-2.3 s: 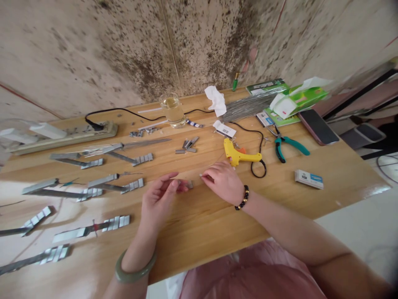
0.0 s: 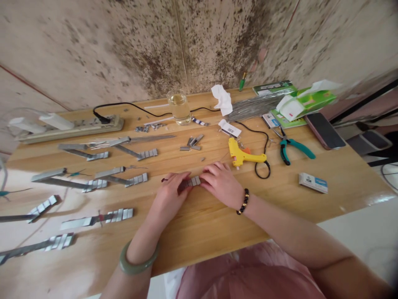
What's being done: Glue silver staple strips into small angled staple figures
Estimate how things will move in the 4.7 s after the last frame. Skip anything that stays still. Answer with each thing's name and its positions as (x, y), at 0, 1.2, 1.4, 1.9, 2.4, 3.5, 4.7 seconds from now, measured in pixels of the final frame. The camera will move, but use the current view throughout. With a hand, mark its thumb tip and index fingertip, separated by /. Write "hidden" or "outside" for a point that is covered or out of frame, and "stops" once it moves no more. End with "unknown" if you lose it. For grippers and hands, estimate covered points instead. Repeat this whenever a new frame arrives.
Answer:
yellow hot glue gun: (239, 154) (239, 154) (239, 154) (239, 154) (239, 154) (236, 154) (223, 180)
segmented silver staple strip: (192, 182) (192, 183) (192, 183) (192, 183) (186, 180) (182, 177) (185, 175)
right hand: (200, 185)/(201, 180) (201, 186)/(200, 181) (201, 185)/(200, 180) (201, 185)/(201, 180) (202, 183)/(202, 177) (248, 159)/(239, 150) (222, 186)/(219, 181)

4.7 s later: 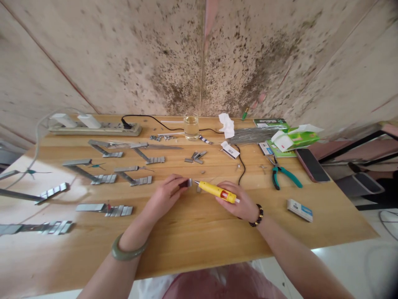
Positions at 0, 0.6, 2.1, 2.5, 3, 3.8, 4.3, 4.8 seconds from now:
right hand: (218, 198)/(216, 193) (217, 199)/(217, 198) (219, 197)/(227, 200) stops

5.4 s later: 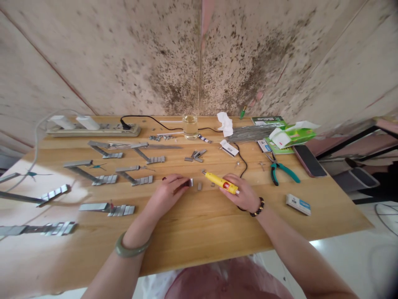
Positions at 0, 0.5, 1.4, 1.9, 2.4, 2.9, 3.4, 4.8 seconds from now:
yellow hot glue gun: (221, 183) (223, 178) (233, 183) stops
left hand: (186, 186)/(190, 180) (186, 189)/(189, 186) (187, 192)/(190, 188) (188, 192)/(191, 188) (188, 192)/(191, 189) (188, 192)/(190, 190) (188, 192)/(190, 190) (187, 193)/(191, 186)
right hand: (222, 188)/(222, 186) (230, 186)/(227, 172) (201, 192)/(201, 191) (197, 196)/(198, 193) (197, 193)/(196, 192) stops

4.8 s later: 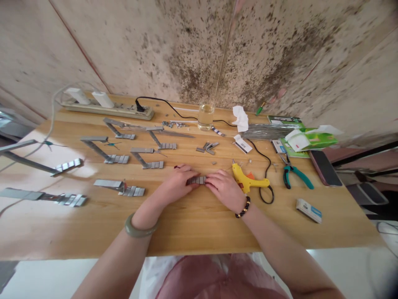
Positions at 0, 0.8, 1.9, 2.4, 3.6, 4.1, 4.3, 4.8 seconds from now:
left hand: (197, 183)/(200, 177) (189, 182)/(190, 177) (189, 181)/(191, 179) (189, 181)/(190, 179) (189, 181)/(190, 178) (193, 179)/(191, 173) (194, 175)/(192, 170) (210, 166)/(208, 162)
right hand: (206, 184)/(204, 184) (209, 186)/(210, 188) (208, 184)/(209, 189) (208, 185)/(209, 190) (203, 186)/(208, 189) (224, 180)/(221, 177) (222, 180)/(217, 180) (206, 187)/(204, 189)

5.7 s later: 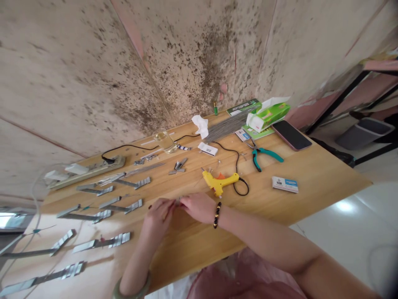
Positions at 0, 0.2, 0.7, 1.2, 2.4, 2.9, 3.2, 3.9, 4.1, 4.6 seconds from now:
yellow hot glue gun: (216, 183) (216, 183) (216, 183) (216, 183) (214, 182) (209, 184) (203, 188) (212, 171) (216, 166) (215, 164)
left hand: (173, 206)/(177, 203) (176, 225)/(179, 223) (176, 234)/(178, 226) (172, 234)/(177, 227) (162, 233)/(165, 229) (166, 234)/(167, 231) (166, 231)/(169, 229) (181, 203)/(185, 202) (194, 192)/(193, 193) (187, 187)/(190, 188)
right hand: (181, 206)/(181, 207) (181, 210)/(182, 210) (182, 214)/(184, 214) (182, 212)/(183, 212) (226, 184)/(216, 178) (221, 186)/(210, 178) (218, 192)/(203, 183) (215, 179)/(212, 174) (217, 173)/(215, 169) (217, 172)/(214, 168)

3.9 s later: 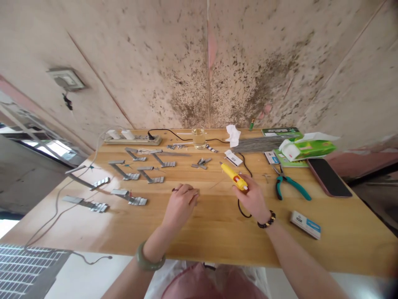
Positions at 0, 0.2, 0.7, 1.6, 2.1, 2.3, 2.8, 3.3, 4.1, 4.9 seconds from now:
yellow hot glue gun: (235, 177) (241, 174) (240, 172) (238, 176) (231, 181) (230, 181) stops
left hand: (198, 193)/(200, 194) (210, 189)/(208, 190) (204, 182)/(207, 185) (194, 204)/(195, 206) (190, 209)/(194, 210) (187, 211)/(193, 209) (188, 214)/(193, 211) (188, 211)/(196, 209) (196, 205)/(199, 205) (193, 195)/(192, 192)
right hand: (236, 185)/(234, 180) (239, 181)/(238, 177) (239, 180)/(237, 175) (235, 182)/(235, 179) (232, 187)/(230, 181) (232, 187)/(229, 182) (232, 187)/(229, 183) (232, 189)/(228, 182) (232, 191)/(227, 184) (229, 190)/(230, 189)

